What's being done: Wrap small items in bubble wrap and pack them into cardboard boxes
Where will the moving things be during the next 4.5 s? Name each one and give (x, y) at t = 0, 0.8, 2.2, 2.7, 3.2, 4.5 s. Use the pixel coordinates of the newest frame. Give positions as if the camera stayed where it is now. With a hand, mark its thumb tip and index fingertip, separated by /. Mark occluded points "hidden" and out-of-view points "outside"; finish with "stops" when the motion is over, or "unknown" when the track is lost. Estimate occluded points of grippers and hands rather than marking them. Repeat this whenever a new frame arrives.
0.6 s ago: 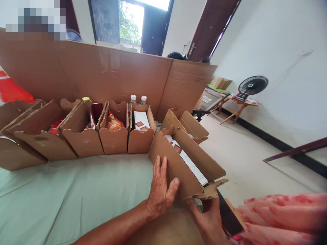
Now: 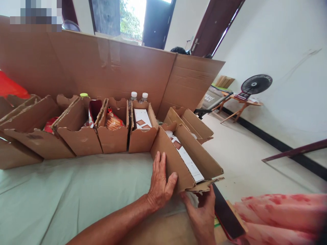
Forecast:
cardboard box with white carton: (185, 162) (176, 137) (164, 128) stops
cardboard box with white carton: (143, 128) (143, 128) (143, 128) (138, 146) (157, 203) (123, 158)
left hand: (175, 174)/(164, 154) (162, 161)/(158, 149) (142, 192)/(150, 184) (107, 216)/(117, 207) (118, 194)/(119, 163) (93, 189)/(90, 171)

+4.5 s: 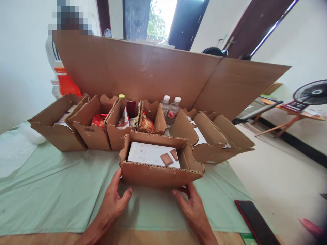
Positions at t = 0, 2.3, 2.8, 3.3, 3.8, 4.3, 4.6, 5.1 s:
cardboard box with white carton: (158, 162) (162, 154) stops
bubble wrap strip: hidden outside (95, 197) (98, 191) (85, 203) (136, 205) (134, 206) (143, 207)
left hand: (130, 185)/(125, 168) outside/(2, 140) (87, 202)/(97, 188) (75, 210)/(88, 186) (53, 210)/(65, 193) (89, 196)/(94, 183) (105, 207)/(113, 194) (106, 212)/(114, 196)

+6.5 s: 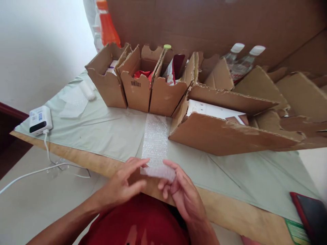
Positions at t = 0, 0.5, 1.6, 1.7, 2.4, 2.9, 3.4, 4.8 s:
cardboard box with white carton: (222, 124) (222, 124) (222, 124) (222, 124) (222, 124) (222, 124) (222, 124) (228, 128)
bubble wrap strip: (155, 146) (154, 145) (153, 152) (154, 151) (155, 147) (158, 168) (192, 186) (258, 124)
left hand: (139, 178)/(147, 160) (138, 160)/(144, 147) (143, 162)/(146, 154) (144, 157)/(146, 148) (141, 152)/(142, 145) (157, 174)/(161, 163) (180, 189)/(189, 169) (197, 125)/(208, 111)
right hand: (178, 171)/(164, 163) (162, 174)/(155, 167) (162, 169)/(159, 160) (162, 167)/(159, 159) (162, 159)/(158, 151) (164, 177)/(170, 155) (212, 193)/(207, 179) (260, 123)/(262, 123)

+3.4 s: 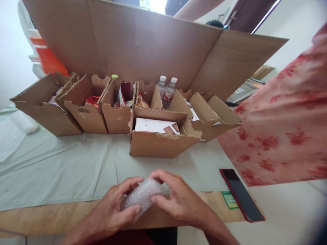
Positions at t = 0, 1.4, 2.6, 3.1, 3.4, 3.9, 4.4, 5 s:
cardboard box with white carton: (161, 134) (163, 135) (181, 132) (157, 151) (188, 164) (187, 148) (184, 137) (175, 115)
bubble wrap strip: (143, 195) (181, 128) (226, 126) (184, 145) (212, 173) (202, 160) (192, 153) hidden
left hand: (135, 203)/(141, 179) (139, 138)/(142, 126) (127, 151)/(122, 123) (125, 162)/(121, 139) (152, 149)/(149, 134) (171, 162)/(164, 143) (166, 149)/(162, 135) (165, 143)/(159, 130)
right hand: (157, 194)/(152, 183) (181, 127)/(183, 126) (212, 150)/(207, 145) (183, 167)/(182, 163) (205, 202)/(213, 186) (195, 175)/(197, 165) (183, 165)/(189, 162) (168, 143)/(168, 140)

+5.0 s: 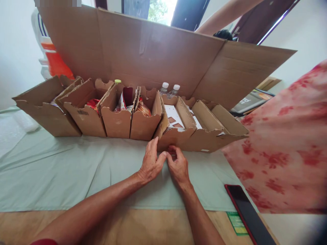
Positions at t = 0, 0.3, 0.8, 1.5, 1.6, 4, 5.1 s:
cardboard box with white carton: (175, 122) (173, 120) (170, 112) stops
cardboard box with orange snack bag: (146, 114) (146, 114) (144, 114) (171, 184) (171, 185) (181, 146) (181, 146)
bubble wrap strip: (27, 122) (27, 122) (27, 122) (27, 122) (27, 122) (27, 122) (82, 177)
left hand: (163, 152)/(158, 136) (162, 148)/(157, 135) (125, 194)/(132, 183) (118, 200)/(116, 168) (126, 189)/(122, 160) (53, 176)/(60, 162) (56, 177)/(74, 169)
right hand: (167, 151)/(168, 148) (165, 150)/(166, 143) (145, 121)/(143, 116) (221, 239)/(232, 204) (196, 228)/(205, 197) (61, 168)/(49, 164) (78, 179)/(89, 169)

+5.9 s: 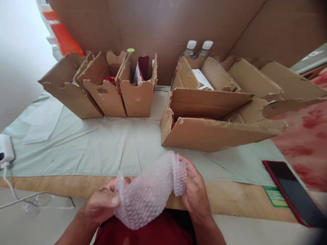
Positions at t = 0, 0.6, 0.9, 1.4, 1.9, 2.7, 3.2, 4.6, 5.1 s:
bubble wrap strip: (149, 193) (141, 182) (152, 166) (159, 164) (154, 163) (143, 171) (133, 153) (128, 158) (131, 165)
left hand: (120, 195)/(126, 198) (120, 180)/(129, 176) (122, 160)/(122, 158) (136, 159)/(136, 155) (126, 159)/(125, 156) (127, 138)/(128, 127) (130, 175)/(135, 164) (128, 164)/(132, 156) (128, 172)/(129, 160)
right hand: (178, 166)/(174, 156) (165, 168)/(170, 154) (186, 167)/(198, 154) (146, 173)/(139, 161) (186, 163)/(186, 156) (161, 195)/(154, 189) (160, 182)/(159, 172) (146, 169)/(141, 162) (145, 170)/(142, 165)

